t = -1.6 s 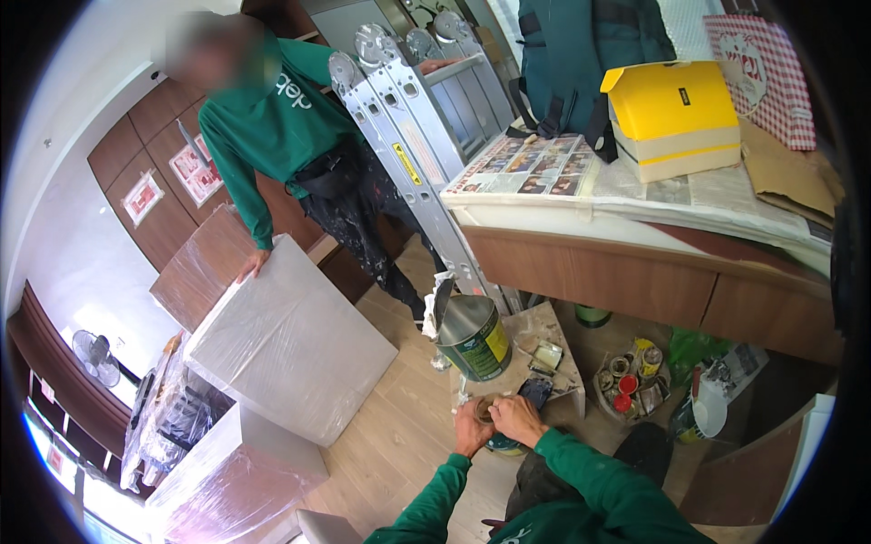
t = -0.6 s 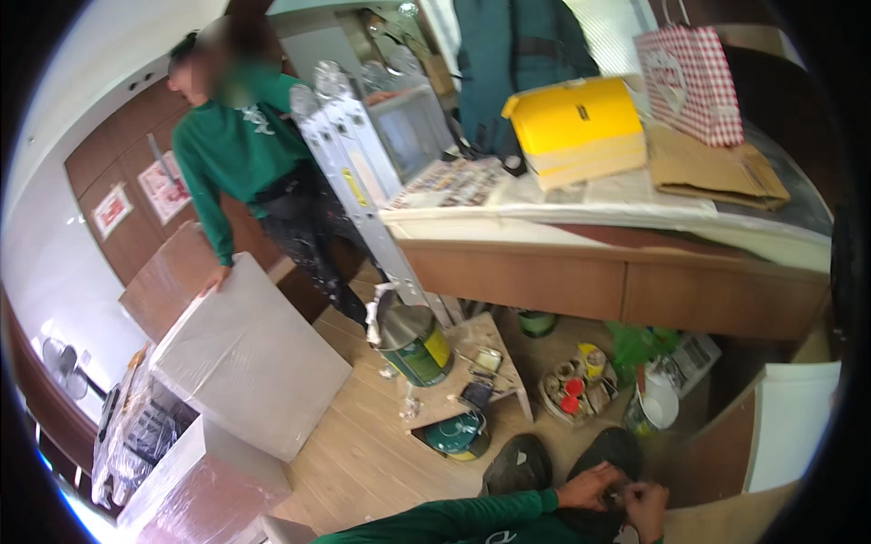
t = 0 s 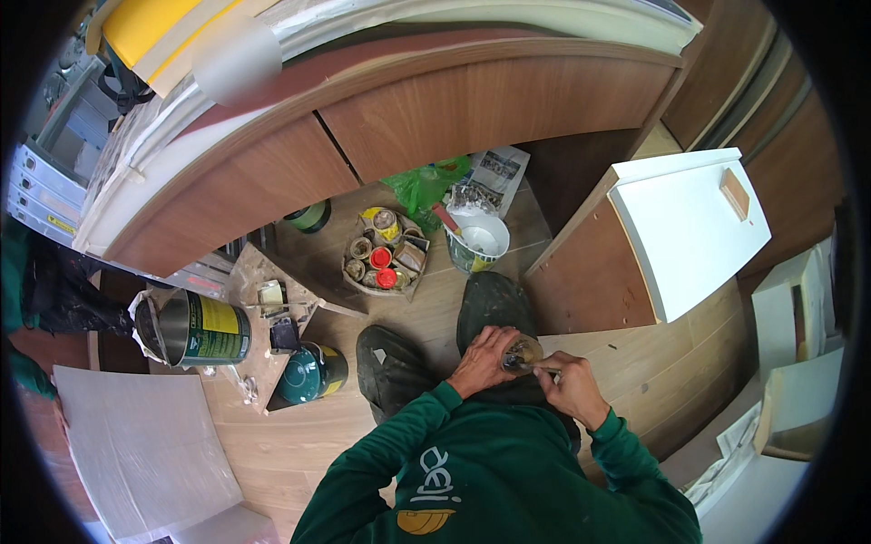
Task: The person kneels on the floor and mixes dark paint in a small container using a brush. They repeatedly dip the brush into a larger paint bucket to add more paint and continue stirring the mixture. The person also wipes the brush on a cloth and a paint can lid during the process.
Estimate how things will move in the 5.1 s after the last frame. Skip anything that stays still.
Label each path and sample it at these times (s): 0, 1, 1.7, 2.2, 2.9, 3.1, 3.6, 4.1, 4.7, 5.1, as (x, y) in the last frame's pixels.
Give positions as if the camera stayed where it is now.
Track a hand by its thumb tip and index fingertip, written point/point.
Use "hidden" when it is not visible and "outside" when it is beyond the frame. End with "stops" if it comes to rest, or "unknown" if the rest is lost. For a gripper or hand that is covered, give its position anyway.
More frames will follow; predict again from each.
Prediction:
small clear plastic cup of brown paint: (521, 355) (515, 355) (514, 349) (510, 347) (506, 346) (507, 346) (518, 354) (517, 349) (364, 377) (265, 395)
thin paintbrush: (539, 369) (532, 367) (545, 361) (534, 355) (529, 356) (530, 354) (535, 363) (530, 370) (396, 378) (293, 389)
left hand: (512, 375)/(517, 332) (511, 371)/(511, 329) (508, 370)/(505, 327) (505, 370)/(501, 327) (503, 371)/(498, 327) (504, 370)/(497, 326) (509, 369)/(511, 330) (509, 368)/(506, 327) (401, 382)/(355, 357) (304, 390)/(259, 379)
right hand: (535, 371)/(537, 367) (528, 366)/(531, 364) (553, 358)/(549, 356) (544, 347)/(535, 349) (534, 354)/(527, 352) (536, 352)/(530, 350) (524, 361)/(526, 359) (525, 367)/(523, 365) (393, 381)/(391, 375) (289, 393)/(284, 386)

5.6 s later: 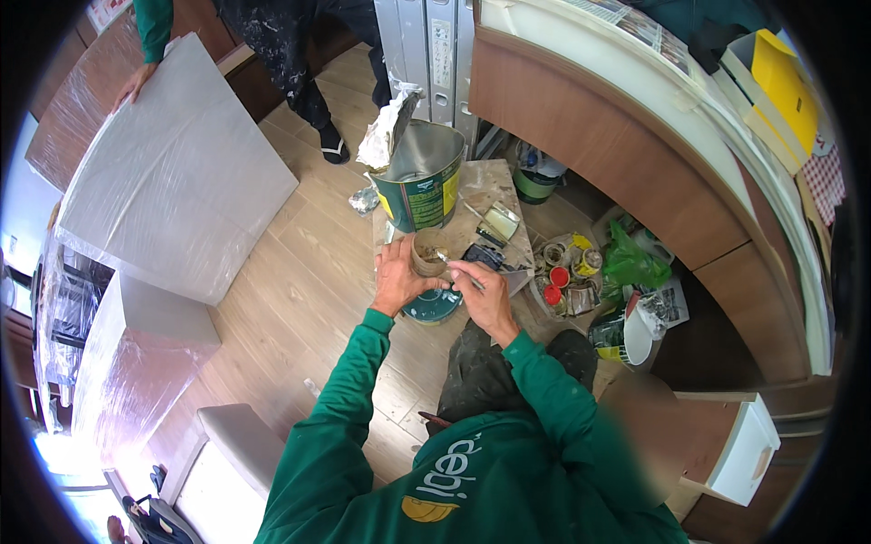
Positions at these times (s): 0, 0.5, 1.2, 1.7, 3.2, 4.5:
thin paintbrush: (461, 272) (461, 271) (472, 267) (482, 315) (520, 373) (496, 360)
small stained white rag: (390, 257) (389, 254) (432, 237) (432, 269) (519, 347) (488, 335)
left hand: (441, 280)/(413, 234) (378, 266)/(378, 259) (416, 248)/(422, 233) (422, 272)/(430, 265) (489, 352)/(499, 338) (462, 332)/(473, 329)
right hand: (456, 272)/(451, 263) (462, 272)/(455, 264) (501, 284)/(486, 270) (519, 347)/(497, 327) (548, 400)/(525, 396) (513, 383)/(505, 376)

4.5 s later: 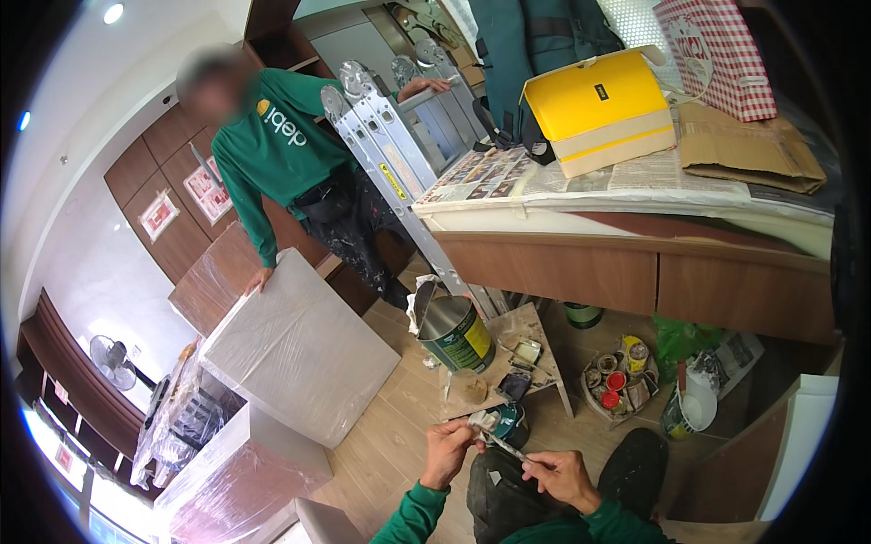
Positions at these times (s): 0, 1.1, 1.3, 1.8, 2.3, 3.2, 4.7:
thin paintbrush: (509, 449) (522, 449) (519, 456) (514, 447) (525, 450) (505, 445) (527, 459)
small stained white rag: (483, 423) (496, 419) (498, 422) (487, 421) (503, 426) (482, 418) (501, 438)
left hand: (472, 426)/(482, 425) (483, 430)/(495, 422) (491, 430)/(500, 423) (492, 425)/(490, 423) (496, 434)/(505, 429) (481, 418)/(489, 419) (499, 441)/(500, 429)

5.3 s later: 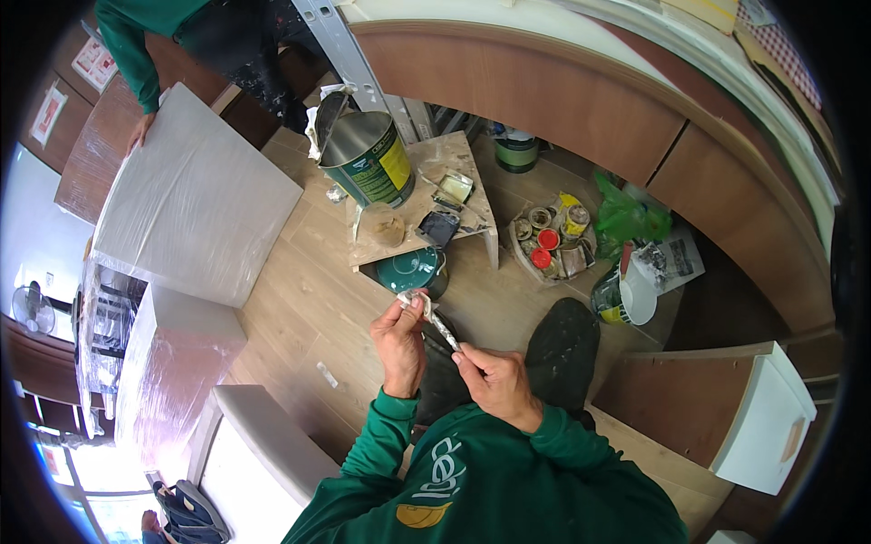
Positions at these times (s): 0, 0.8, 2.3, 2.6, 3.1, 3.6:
thin paintbrush: (448, 336) (456, 328) (432, 334) (430, 331) (432, 328) (430, 336)
small stained white rag: (415, 302) (417, 302) (398, 315) (394, 315) (400, 315) (399, 320)
left hand: (414, 296)/(421, 289) (414, 299)/(427, 293) (394, 305)/(402, 302) (392, 310)/(400, 305) (396, 305)/(403, 300) (394, 314)/(399, 309)
right hand: (457, 357)/(459, 355) (472, 354)/(474, 338) (449, 351)/(452, 354) (450, 350)/(443, 346) stops

